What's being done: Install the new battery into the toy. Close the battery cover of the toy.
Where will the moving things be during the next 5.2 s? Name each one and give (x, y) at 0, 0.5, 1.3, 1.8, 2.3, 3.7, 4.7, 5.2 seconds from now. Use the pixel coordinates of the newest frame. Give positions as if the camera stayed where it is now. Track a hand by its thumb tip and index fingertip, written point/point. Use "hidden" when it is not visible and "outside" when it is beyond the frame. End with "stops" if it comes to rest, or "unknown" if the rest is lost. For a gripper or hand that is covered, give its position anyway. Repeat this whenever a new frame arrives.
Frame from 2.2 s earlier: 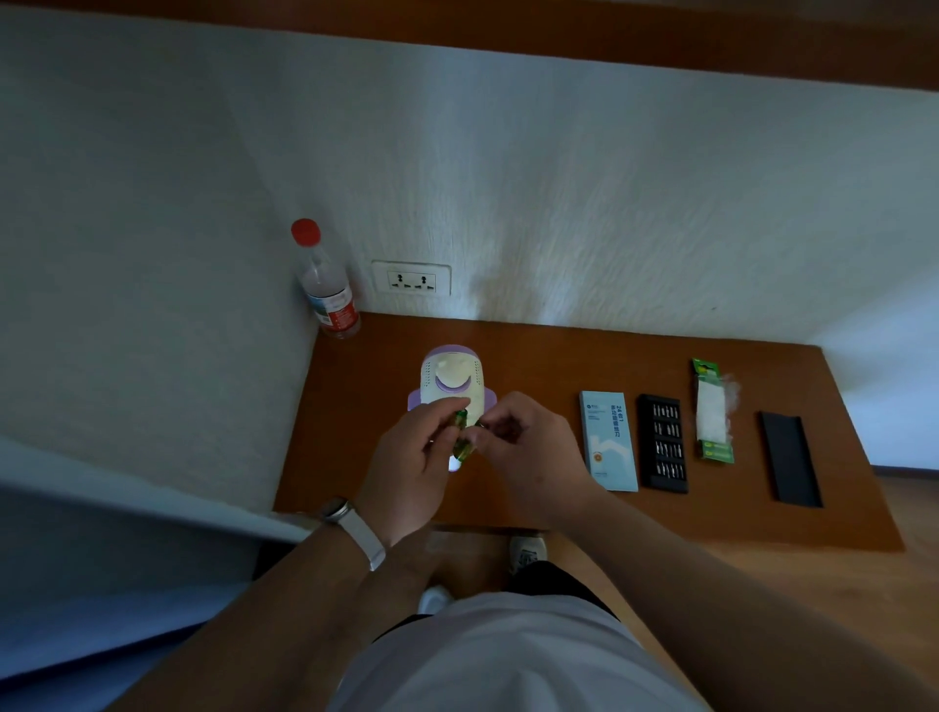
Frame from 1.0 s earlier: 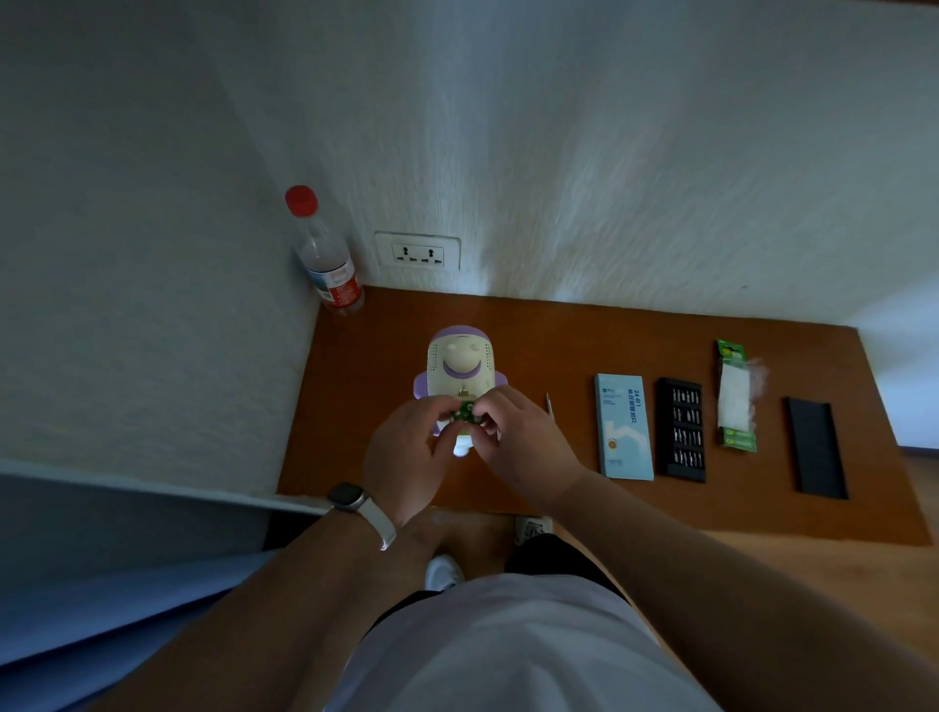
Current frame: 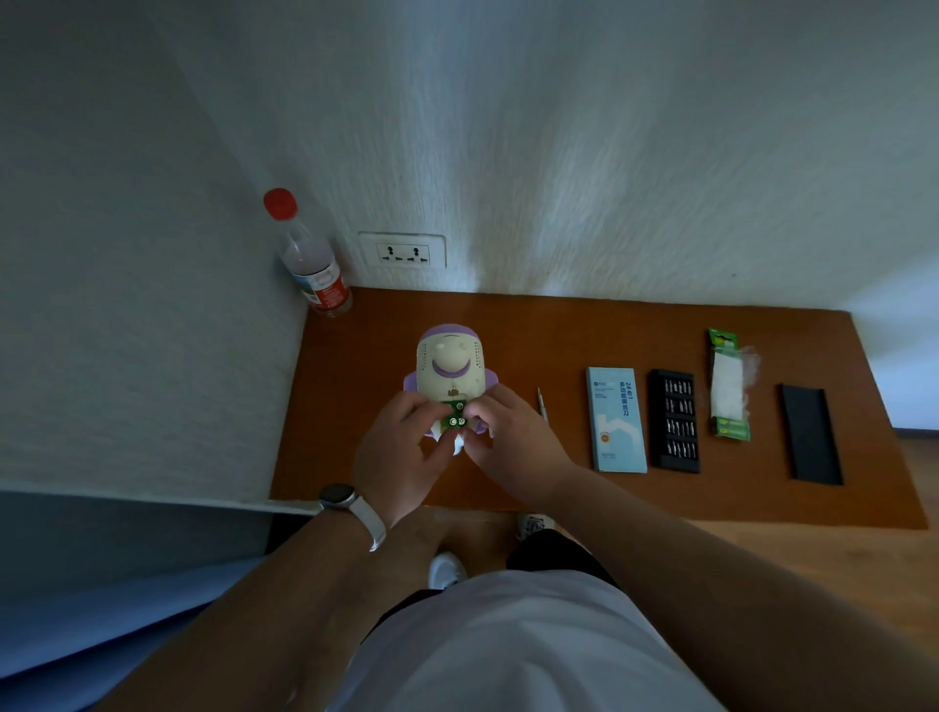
white battery cover with purple fin: hidden hidden hidden hidden hidden (502, 417) (542, 432) (504, 423)
left hand: (458, 431)/(449, 413) (447, 432)/(437, 412) (444, 435)/(435, 415) (446, 431)/(437, 414) (446, 434)/(433, 412) (521, 446)/(494, 410) (546, 433)/(561, 430) (505, 422)/(510, 421)
right hand: (461, 431)/(464, 418) (458, 431)/(460, 416) (459, 431)/(459, 417) (462, 431)/(463, 417) (466, 431)/(468, 416) (574, 443)/(573, 432) (559, 436)/(550, 419) (514, 425)/(511, 423)

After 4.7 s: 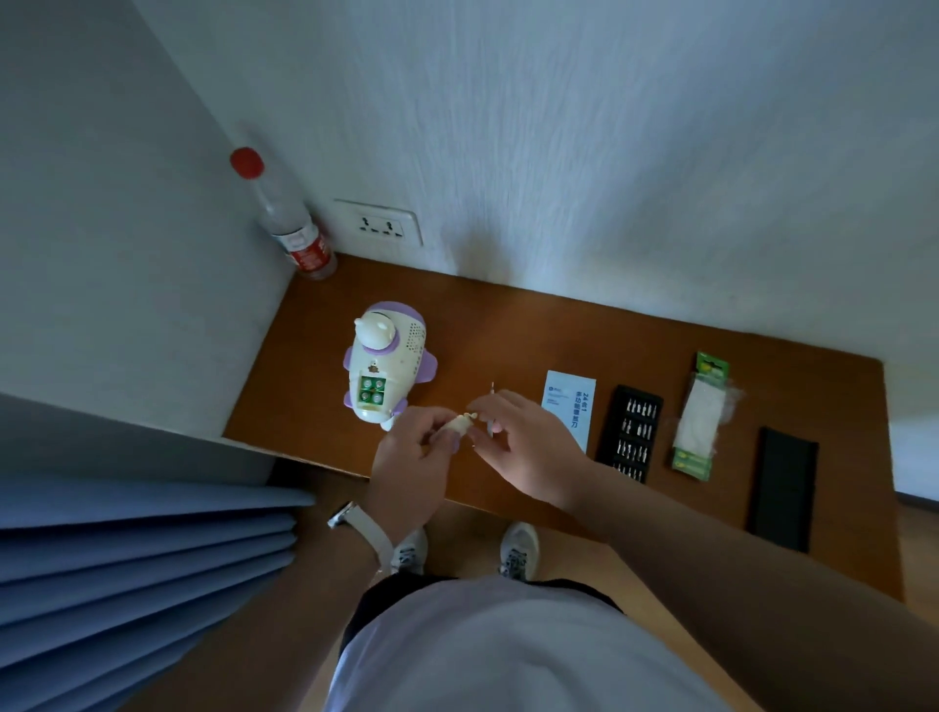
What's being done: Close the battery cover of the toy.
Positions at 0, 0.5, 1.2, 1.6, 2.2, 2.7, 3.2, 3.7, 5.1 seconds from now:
white battery cover with purple fin: (456, 426) (407, 409) (368, 379) (373, 387) stops
left hand: (454, 427)/(465, 427) (399, 408)/(402, 408) (351, 378)/(357, 371) (357, 385)/(360, 376) (357, 386)/(366, 358) (355, 391)/(363, 365) (353, 385)/(362, 369) (355, 380)/(359, 367) (366, 404)/(369, 360)
right hand: (466, 433)/(466, 414) (408, 412)/(413, 410) (372, 380)/(379, 369) (372, 380)/(382, 376) stops

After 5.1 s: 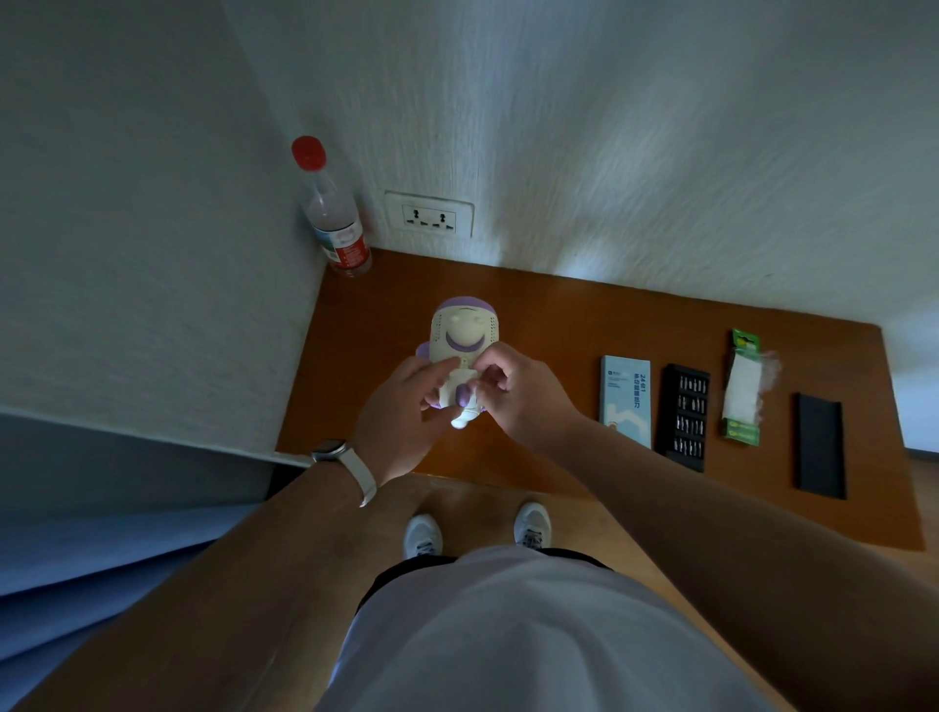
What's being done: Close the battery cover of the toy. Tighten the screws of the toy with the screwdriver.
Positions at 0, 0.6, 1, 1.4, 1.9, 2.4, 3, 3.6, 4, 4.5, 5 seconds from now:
left hand: (457, 402)/(452, 358) (451, 398)/(454, 361) (457, 371)/(440, 363) (455, 370)/(434, 350) (457, 367)/(438, 349) (452, 365)/(439, 352) (452, 369)/(440, 359) (452, 373)/(440, 359) (447, 442)/(442, 425) (525, 471)/(522, 448) (543, 433)/(537, 426)
right hand: (470, 382)/(475, 373) (475, 380)/(473, 376) (467, 373)/(476, 368) (461, 374)/(483, 361) (464, 373)/(486, 363) (463, 373)/(485, 363) (472, 372)/(486, 370) (473, 379)/(486, 373) (523, 413)/(525, 386) (559, 430)/(559, 416) (552, 407)/(560, 405)

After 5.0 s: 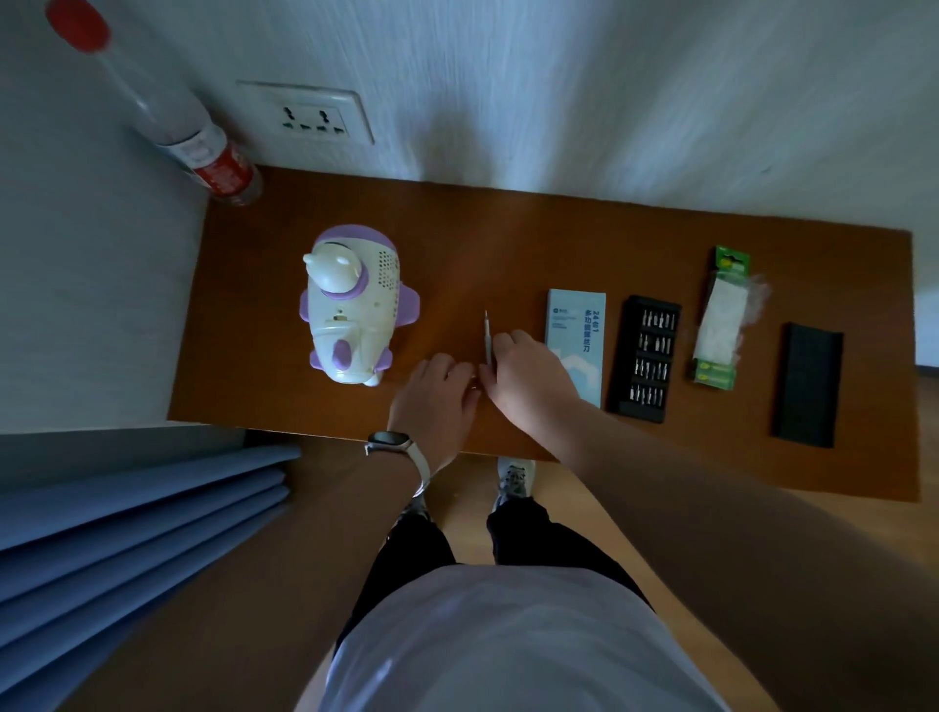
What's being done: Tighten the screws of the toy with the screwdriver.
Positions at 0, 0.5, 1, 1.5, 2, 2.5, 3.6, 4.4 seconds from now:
silver screwdriver: (489, 342) (478, 342) (506, 322) (505, 271) (441, 294) (458, 298) (425, 374) (358, 315)
tiny screw: hidden hidden hidden (421, 212) (306, 206) (303, 222) (327, 282) (327, 281)
left hand: (473, 386)/(468, 378) (469, 373)/(467, 377) (462, 342)/(465, 344) (391, 227)/(413, 194) (233, 188)/(265, 161) (253, 203)/(286, 178) (295, 313)/(346, 279) (285, 320)/(286, 296)
right hand: (480, 357)/(493, 352) (485, 350)/(496, 356) (505, 334)/(518, 337) (509, 296)/(529, 300) (445, 337)/(458, 330) (468, 338)/(476, 322) (389, 401)/(384, 387) (375, 330)/(365, 354)

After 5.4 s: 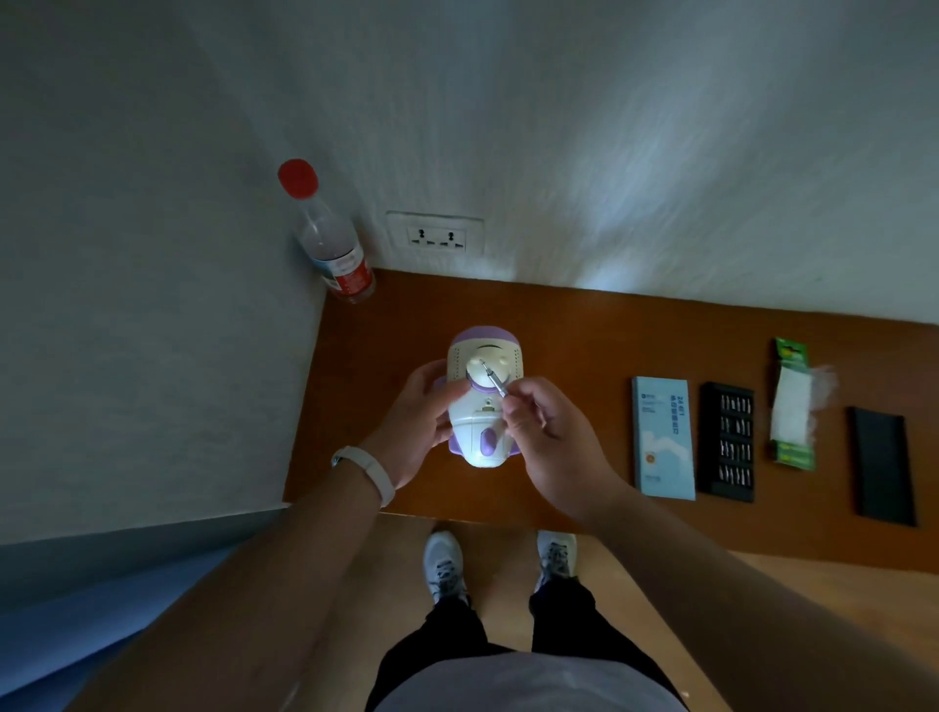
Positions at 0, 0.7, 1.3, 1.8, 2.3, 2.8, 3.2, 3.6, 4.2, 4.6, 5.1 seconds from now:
white and purple toy: (484, 398) (487, 390) (431, 518) hidden hidden hidden hidden hidden hidden hidden hidden
white battery cover with purple fin: (487, 439) (498, 441) (505, 426) (513, 469) (510, 585) (505, 690) (533, 678) outside outside outside outside
silver screwdriver: (499, 385) (504, 384) (560, 380) (708, 527) (806, 674) (830, 650) (815, 625) (799, 639) (801, 660) outside outside
tiny screw: hidden hidden hidden (566, 423) (534, 508) (525, 490) (546, 484) (558, 520) (591, 565) hidden hidden
left hand: (470, 382)/(461, 365) (497, 397)/(481, 367) (479, 377)/(461, 318) (468, 376)/(387, 215) (496, 471)/(280, 175) unknown
right hand: (507, 402)/(497, 410) (515, 400)/(505, 405) (561, 410)/(556, 413) (707, 554)/(670, 537) outside/(696, 596) unknown

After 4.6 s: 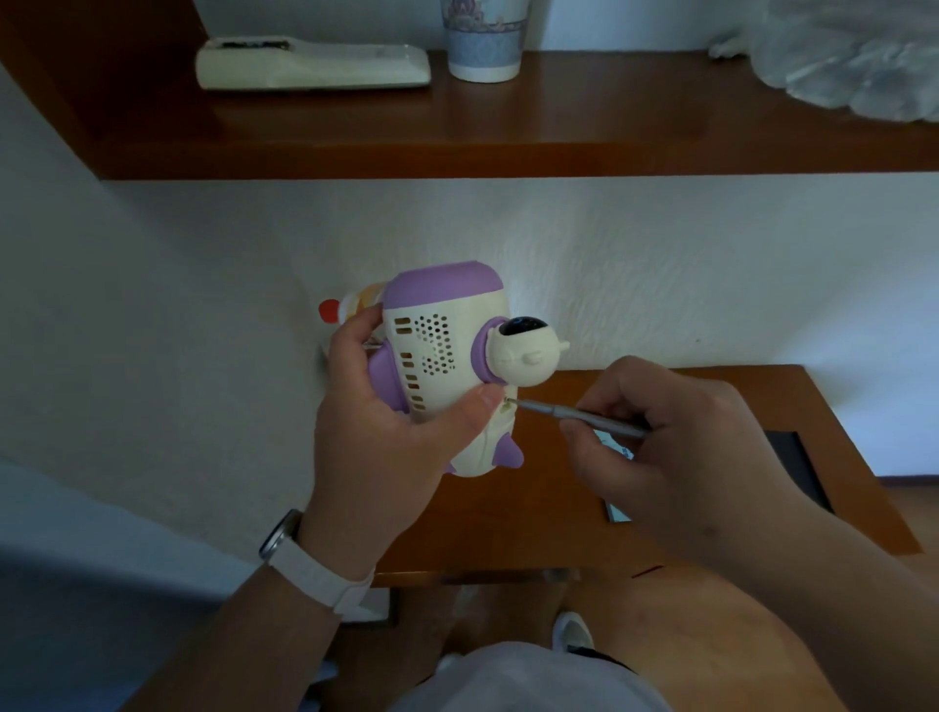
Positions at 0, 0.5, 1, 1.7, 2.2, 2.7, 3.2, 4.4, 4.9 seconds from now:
white and purple toy: (448, 363) (427, 377) (420, 382) (409, 368) (408, 368) (414, 362) (410, 352) (414, 347) (420, 348)
white battery cover with purple fin: (505, 448) (485, 468) (479, 479) (467, 463) (467, 461) (476, 454) (470, 440) (472, 429) (475, 430)
silver screwdriver: (581, 417) (567, 437) (563, 449) (557, 425) (553, 422) (557, 420) (547, 405) (539, 391) (539, 390)
left hand: (498, 398)/(401, 298) (480, 414)/(382, 307) (479, 423)/(375, 309) (470, 409)/(367, 298) (469, 402)/(365, 299) (470, 395)/(372, 295) (465, 384)/(370, 295) (463, 376)/(377, 287) (468, 377)/(385, 290)
right hand: (562, 424)/(573, 426) (542, 439)/(565, 446) (546, 450)/(558, 462) (545, 445)/(562, 427) (545, 441)/(563, 420) (545, 434)/(551, 420) (535, 416)/(548, 405) (528, 389)/(550, 403) (527, 391)/(553, 406)

